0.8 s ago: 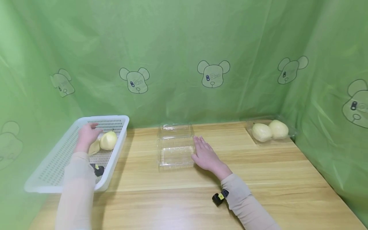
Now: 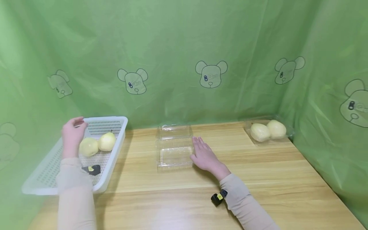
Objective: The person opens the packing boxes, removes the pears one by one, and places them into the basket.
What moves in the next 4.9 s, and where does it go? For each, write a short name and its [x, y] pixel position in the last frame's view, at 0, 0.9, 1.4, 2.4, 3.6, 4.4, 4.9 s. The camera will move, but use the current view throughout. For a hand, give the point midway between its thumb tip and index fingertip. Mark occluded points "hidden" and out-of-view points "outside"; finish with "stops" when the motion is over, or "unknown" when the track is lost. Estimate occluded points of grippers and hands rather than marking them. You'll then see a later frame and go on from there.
left hand: [95, 119] [91, 116] [102, 121] [143, 125] [167, 144] [162, 146] [156, 147]

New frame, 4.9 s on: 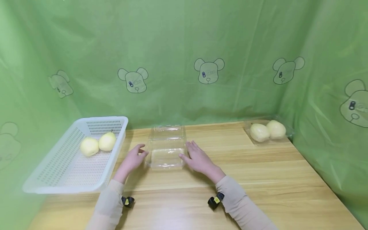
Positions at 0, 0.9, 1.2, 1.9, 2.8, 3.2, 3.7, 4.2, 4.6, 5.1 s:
empty clear plastic clamshell box: [169, 148] [163, 149] [159, 149] [151, 150] [147, 150] stops
left hand: [155, 147] [153, 156] [148, 157] [141, 155] [152, 143] [160, 136] [173, 129] [195, 128] [212, 129] [223, 131]

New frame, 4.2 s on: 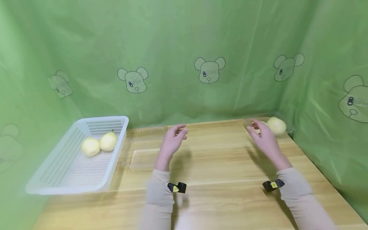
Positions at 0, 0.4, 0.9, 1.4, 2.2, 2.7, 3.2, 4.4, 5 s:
clear clamshell box with two pears: [269, 127] [269, 127] [269, 127] [268, 129] [258, 132] [250, 135] [244, 138] [226, 140] [214, 142]
left hand: [196, 126] [212, 127] [223, 129] [227, 133] [228, 138] [231, 141] [234, 142] [215, 138] [204, 136]
right hand: [258, 122] [277, 117] [286, 117] [286, 120] [274, 127] [268, 130] [263, 132] [246, 136] [235, 139]

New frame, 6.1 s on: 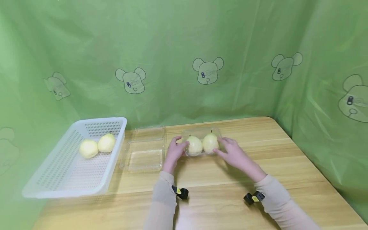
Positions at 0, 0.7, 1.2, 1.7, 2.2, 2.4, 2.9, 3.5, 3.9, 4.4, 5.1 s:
right hand: [225, 142] [224, 139] [216, 147] [207, 160] [206, 157] stops

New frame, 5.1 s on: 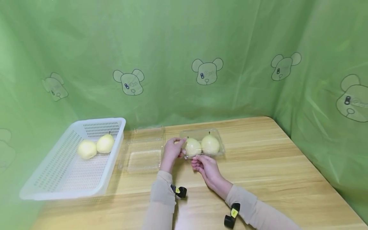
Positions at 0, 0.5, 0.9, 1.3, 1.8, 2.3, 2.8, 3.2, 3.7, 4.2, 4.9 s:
left hand: [193, 139] [192, 140] [192, 140] [194, 143] [196, 143] [197, 141] [200, 142] [202, 141] [202, 140] stops
right hand: [204, 157] [204, 156] [208, 156] [211, 155] stops

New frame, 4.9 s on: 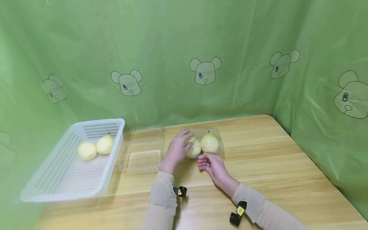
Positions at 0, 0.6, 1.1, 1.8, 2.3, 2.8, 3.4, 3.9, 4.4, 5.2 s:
left hand: [202, 137] [202, 137] [199, 132] [197, 131] [196, 130] [192, 128] [190, 126] stops
right hand: [210, 155] [210, 155] [210, 155] [210, 155] [210, 155] [207, 156] [214, 145] [225, 134] [226, 134] [225, 140]

